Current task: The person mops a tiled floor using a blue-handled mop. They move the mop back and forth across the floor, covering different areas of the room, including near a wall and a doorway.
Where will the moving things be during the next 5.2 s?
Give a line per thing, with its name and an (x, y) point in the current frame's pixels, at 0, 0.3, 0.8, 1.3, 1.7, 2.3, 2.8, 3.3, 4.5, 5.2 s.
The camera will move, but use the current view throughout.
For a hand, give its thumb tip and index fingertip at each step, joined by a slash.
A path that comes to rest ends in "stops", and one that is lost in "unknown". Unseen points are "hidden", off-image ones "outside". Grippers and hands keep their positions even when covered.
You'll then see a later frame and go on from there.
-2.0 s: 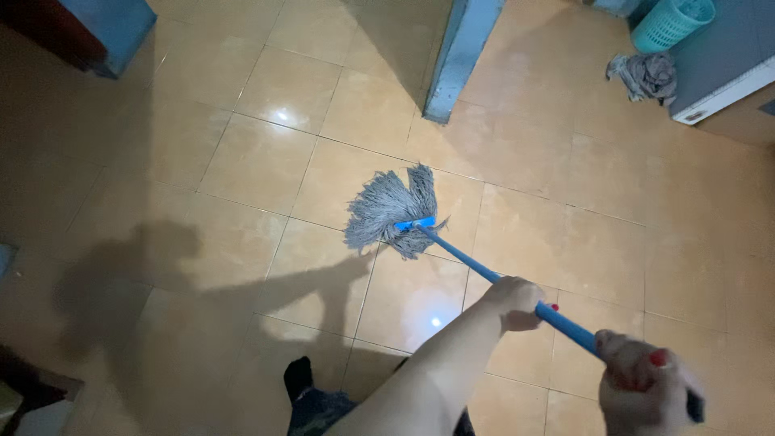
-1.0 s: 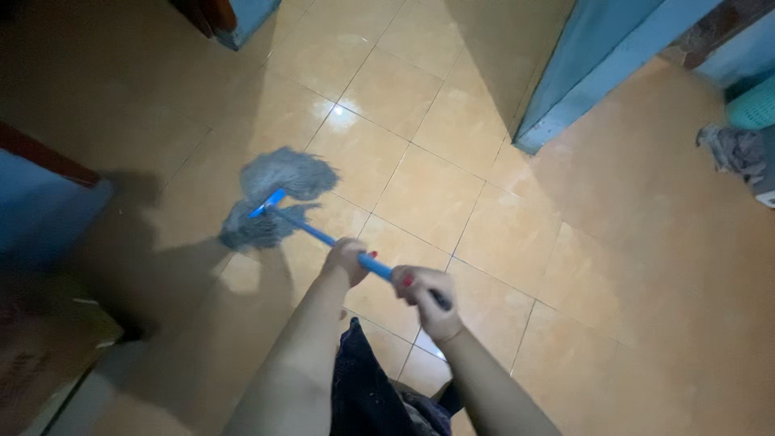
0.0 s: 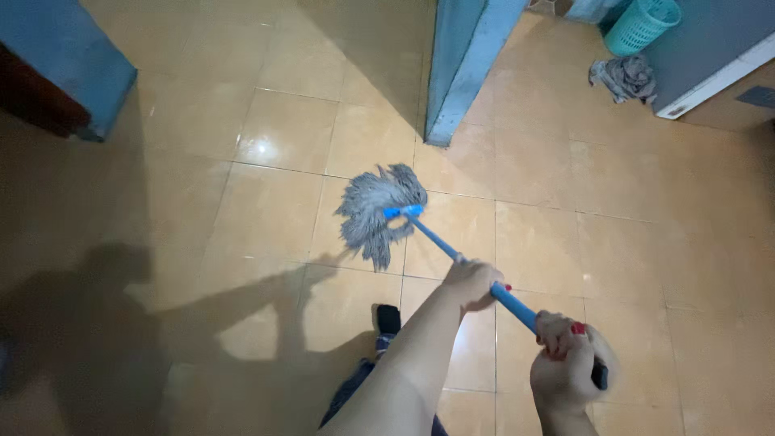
blue-handled string mop: (436, 239) (423, 195) (430, 207) (377, 226) (201, 263) (128, 281) (261, 215) (276, 256) (290, 225) (377, 216)
left hand: (505, 290)/(495, 293) (468, 244)/(462, 239) (512, 262)/(507, 265) (457, 259)/(450, 263) (293, 248)/(290, 258) (221, 253)/(217, 259) (351, 218)/(353, 219) (367, 272)/(361, 274) (362, 232)/(357, 244) (437, 254)/(431, 250)
right hand: (574, 330)/(569, 356) (516, 282)/(510, 299) (592, 300)/(573, 312) (508, 269)/(495, 290) (273, 260)/(284, 279) (230, 255)/(245, 266) (403, 227)/(387, 231) (367, 249)/(360, 270) (400, 237)/(406, 254) (480, 260)/(472, 275)

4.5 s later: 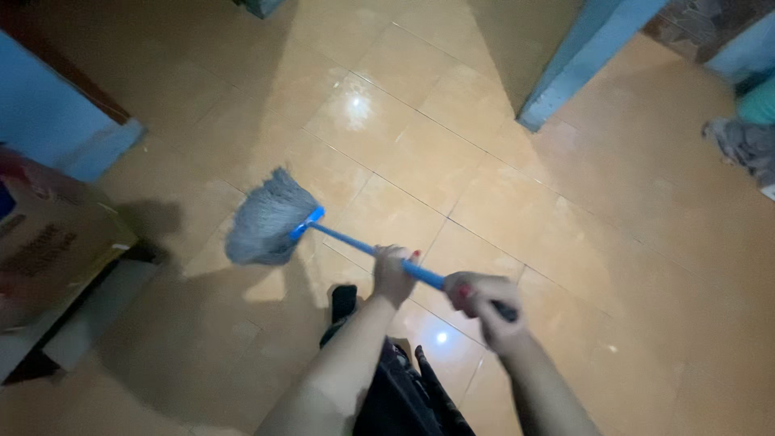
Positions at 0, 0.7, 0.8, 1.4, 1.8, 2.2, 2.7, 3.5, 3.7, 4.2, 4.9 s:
blue-handled string mop: (346, 240) (440, 249) (429, 237) (398, 163) (414, 228) (458, 231) (483, 218) (285, 289) (204, 278) (104, 240) (351, 350)
left hand: (418, 256)/(410, 267) (497, 301)/(491, 295) (480, 287)/(479, 271) (370, 281)/(374, 241) (476, 290)/(466, 288) (531, 296)/(511, 297) (545, 278)/(533, 281) (390, 319)/(376, 334) (312, 291)/(302, 307) (233, 255)/(215, 237) (466, 405)/(449, 397)
right hand: (467, 293)/(470, 313) (559, 344)/(544, 358) (533, 322)/(520, 337) (452, 211)/(441, 225) (513, 289)/(493, 306) (586, 302)/(560, 319) (584, 308)/(568, 322) (388, 393)/(396, 400) (265, 360)/(283, 373) (190, 314)/(199, 323) outside

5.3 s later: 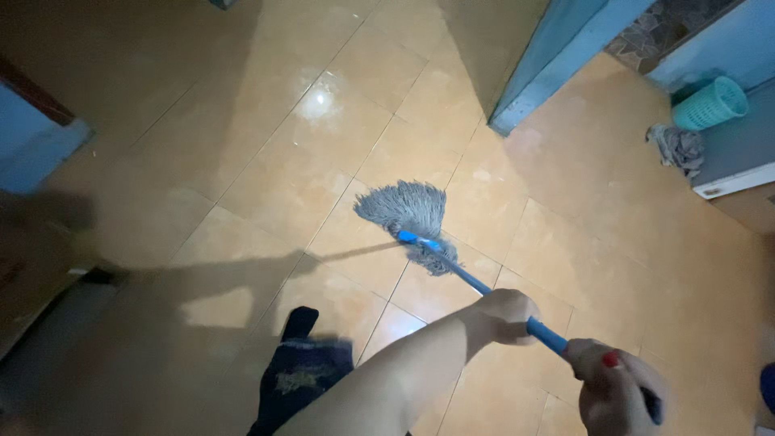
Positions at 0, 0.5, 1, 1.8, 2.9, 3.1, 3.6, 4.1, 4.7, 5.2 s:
blue-handled string mop: (464, 275) (295, 199) (126, 151) (376, 115) (232, 9) (196, 8) (258, 54) (384, 113) (373, 51) (362, 39)
left hand: (536, 337)/(526, 335) (372, 230)/(371, 230) (220, 183)/(215, 194) (446, 151)/(429, 161) (268, 73)/(258, 80) (237, 70)/(225, 76) (316, 117)/(307, 115) (441, 166)/(424, 171) (385, 115)/(389, 102) (383, 107)/(386, 72)
right hand: (595, 360)/(592, 371) (397, 220)/(399, 244) (190, 181)/(199, 195) (471, 139)/(474, 148) (222, 11)/(223, 12) (208, 33)/(211, 36) (317, 79)/(326, 86) (462, 142)/(459, 155) (379, 82)/(376, 84) (413, 93)/(402, 101)

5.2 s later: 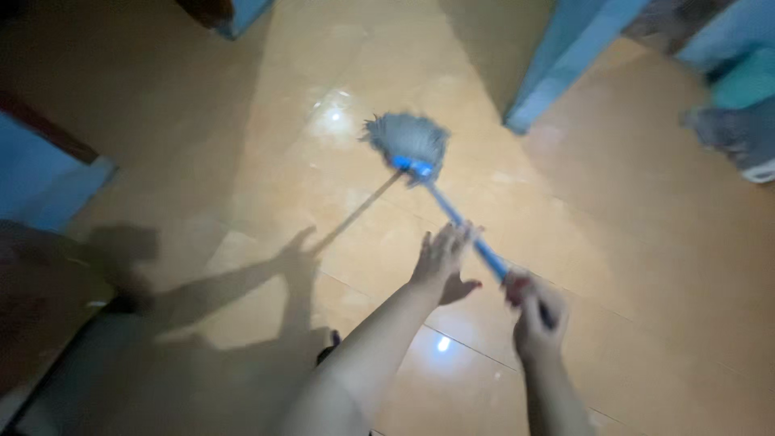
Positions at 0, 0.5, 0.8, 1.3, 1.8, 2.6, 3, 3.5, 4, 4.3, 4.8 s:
blue-handled string mop: (443, 203) (460, 255) (450, 209) (477, 175) (477, 204) (401, 223) (219, 197) (287, 212) (468, 284) (445, 279) (290, 221)
left hand: (477, 281)/(476, 235) (499, 338)/(481, 337) (478, 277)/(473, 278) (432, 262)/(440, 222) (506, 263)/(506, 256) (481, 261)/(476, 266) (297, 231)/(285, 238) (370, 246)/(363, 252) (544, 312)/(529, 317) (518, 305)/(511, 310) (353, 247)/(346, 249)
right hand: (528, 288)/(511, 294) (504, 352)/(494, 348) (468, 300)/(461, 300) (475, 221)/(473, 222) (531, 280)/(523, 290) (534, 270)/(534, 288) (277, 245)/(279, 257) (375, 269)/(377, 281) (593, 329)/(598, 358) (578, 322)/(586, 348) (345, 250)/(347, 265)

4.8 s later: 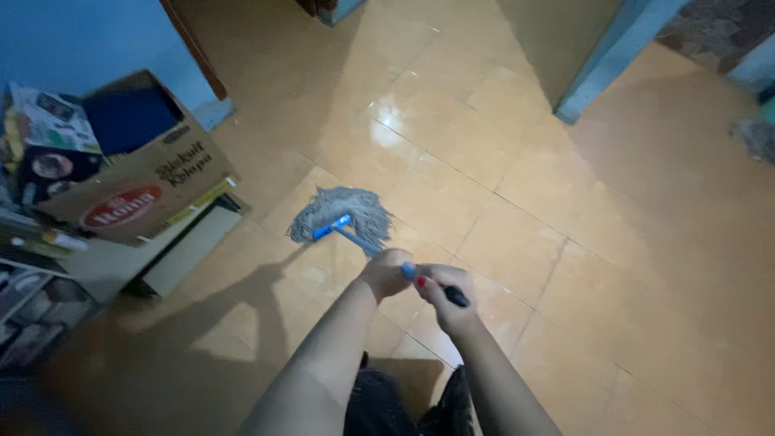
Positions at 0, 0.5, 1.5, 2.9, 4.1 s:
blue-handled string mop: (361, 243) (316, 202) (586, 301) (349, 266) (371, 285)
left hand: (418, 273)/(410, 273) (364, 267)/(359, 238) (656, 350)/(642, 352) (416, 298)/(404, 306) (442, 300)/(429, 307)
right hand: (428, 281)/(428, 298) (355, 261)/(356, 268) (740, 368)/(717, 368) (427, 339)/(433, 348) (462, 319)/(455, 330)

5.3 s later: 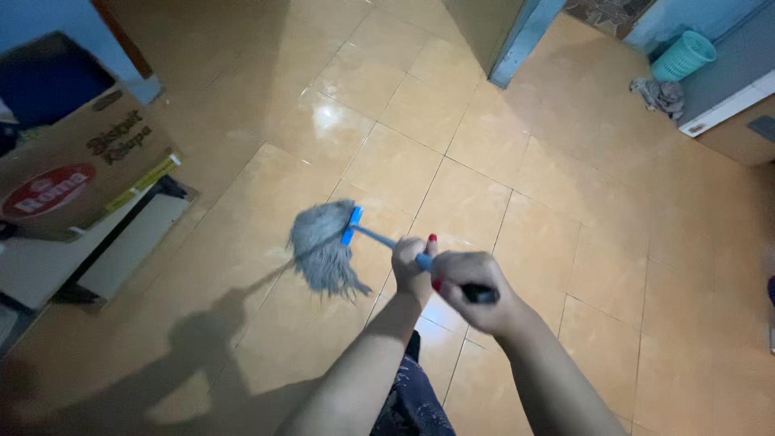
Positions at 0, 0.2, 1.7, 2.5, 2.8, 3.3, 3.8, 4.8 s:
blue-handled string mop: (378, 237) (413, 205) (229, 310) (330, 170) (355, 192) (322, 304) (87, 394) outside
left hand: (434, 237)/(424, 258) (466, 219)/(459, 230) (296, 317)/(289, 332) (381, 313)/(360, 280) (397, 290)/(370, 250) (408, 316)/(398, 318) (221, 347)/(217, 359) (180, 385)/(185, 398)
right hand: (445, 284)/(454, 291) (481, 241)/(479, 245) (265, 341)/(264, 351) (380, 195)/(377, 201) (419, 203)/(416, 216) (439, 338)/(430, 351) outside outside

